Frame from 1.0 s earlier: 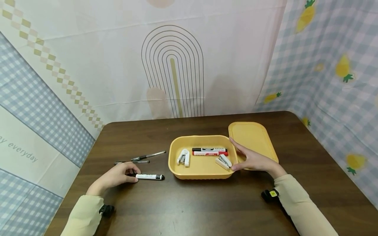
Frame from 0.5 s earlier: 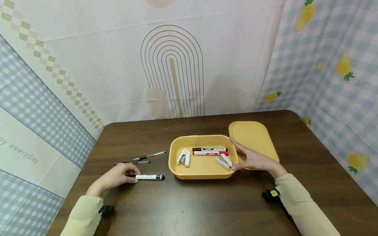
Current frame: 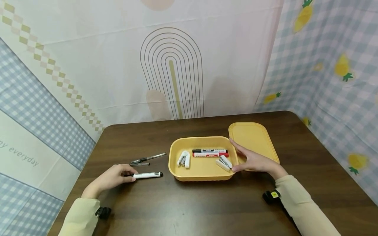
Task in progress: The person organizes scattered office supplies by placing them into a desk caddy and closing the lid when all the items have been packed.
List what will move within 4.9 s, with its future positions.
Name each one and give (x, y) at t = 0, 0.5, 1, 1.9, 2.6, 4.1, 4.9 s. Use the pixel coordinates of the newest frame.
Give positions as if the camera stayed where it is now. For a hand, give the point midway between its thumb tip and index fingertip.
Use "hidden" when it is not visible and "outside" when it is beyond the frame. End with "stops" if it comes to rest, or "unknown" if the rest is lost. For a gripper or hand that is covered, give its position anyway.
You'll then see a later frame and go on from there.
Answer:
white marker with black cap: (144, 175) (139, 170) (136, 164) (138, 152) (153, 143) (200, 122) (210, 132)
left hand: (139, 177) (133, 172) (130, 166) (133, 153) (148, 144) (193, 123) (204, 133)

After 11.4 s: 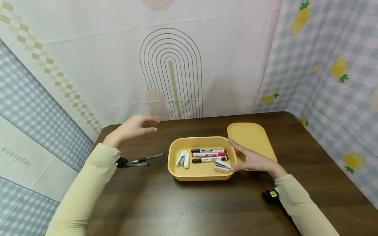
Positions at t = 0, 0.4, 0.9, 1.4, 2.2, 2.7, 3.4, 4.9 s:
left hand: (160, 127) (143, 130) (132, 136) (126, 142) (123, 151) (127, 155) (126, 158) (127, 162)

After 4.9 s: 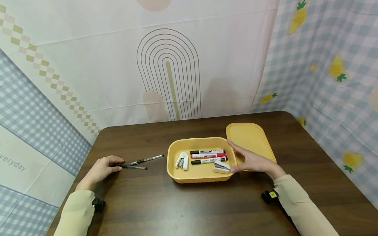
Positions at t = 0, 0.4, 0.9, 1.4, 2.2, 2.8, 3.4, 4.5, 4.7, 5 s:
clear pen with black cap: (129, 167) (130, 165) (130, 165) (130, 165) (128, 161) (124, 144) (110, 122) (119, 111) (123, 108) (130, 106)
left hand: (125, 164) (126, 165) (125, 166) (125, 166) (123, 163) (120, 147) (105, 127) (112, 117) (116, 115) (125, 111)

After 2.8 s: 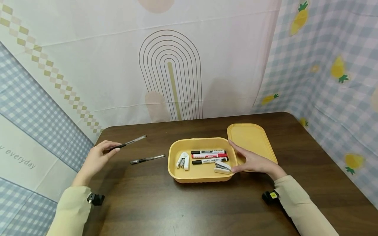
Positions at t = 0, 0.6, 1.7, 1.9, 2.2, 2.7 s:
clear pen with black cap: (126, 144) (113, 122) (121, 111) (125, 109) (132, 106) (144, 103)
left hand: (122, 147) (108, 127) (115, 117) (119, 115) (127, 111) (139, 108)

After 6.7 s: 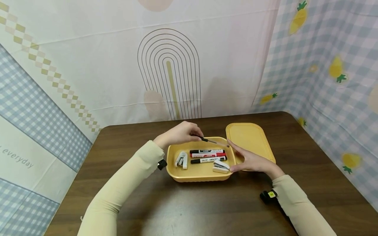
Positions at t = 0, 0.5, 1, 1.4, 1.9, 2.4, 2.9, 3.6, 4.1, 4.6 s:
clear pen with black cap: (210, 141) (212, 146) (212, 152) (212, 153) (212, 155) stops
left hand: (204, 139) (206, 144) (206, 148) (206, 150) (208, 152) (205, 154) (204, 157) (204, 157) (206, 149) (205, 142)

